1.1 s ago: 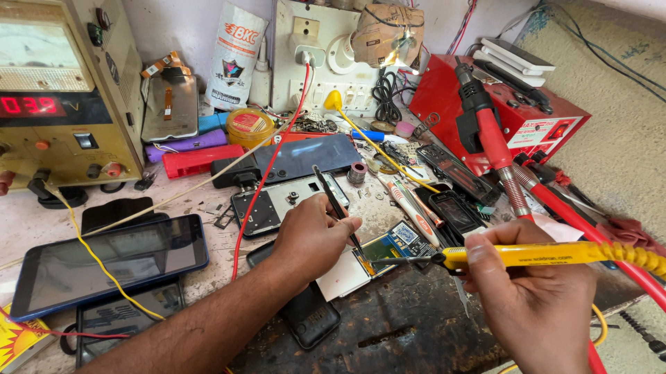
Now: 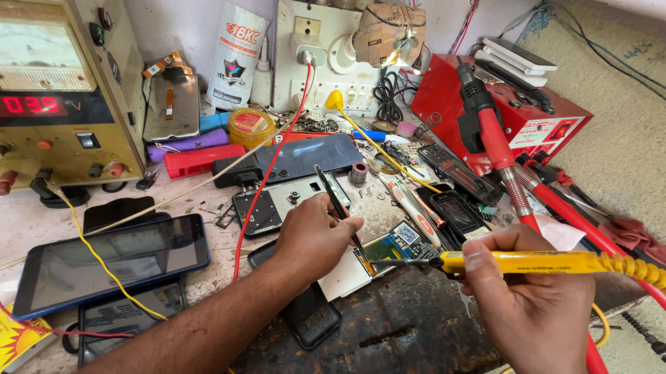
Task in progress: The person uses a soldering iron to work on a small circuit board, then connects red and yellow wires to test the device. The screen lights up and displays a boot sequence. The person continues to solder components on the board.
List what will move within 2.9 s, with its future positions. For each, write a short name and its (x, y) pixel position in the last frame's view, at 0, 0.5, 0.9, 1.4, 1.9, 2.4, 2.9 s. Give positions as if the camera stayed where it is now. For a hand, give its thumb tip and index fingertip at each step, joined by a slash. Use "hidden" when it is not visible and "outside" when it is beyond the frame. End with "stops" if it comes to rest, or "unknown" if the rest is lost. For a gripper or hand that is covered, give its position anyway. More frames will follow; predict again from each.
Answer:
yellow soldering iron: (497, 263) (494, 261) (499, 265) (499, 266) (502, 272) (502, 276) (500, 296)
right hand: (475, 246)/(472, 254) (468, 244)/(470, 252) (474, 248)/(473, 256) (476, 249)/(476, 256) (476, 252)/(476, 259) (477, 260)/(478, 265) (479, 278)/(481, 282)

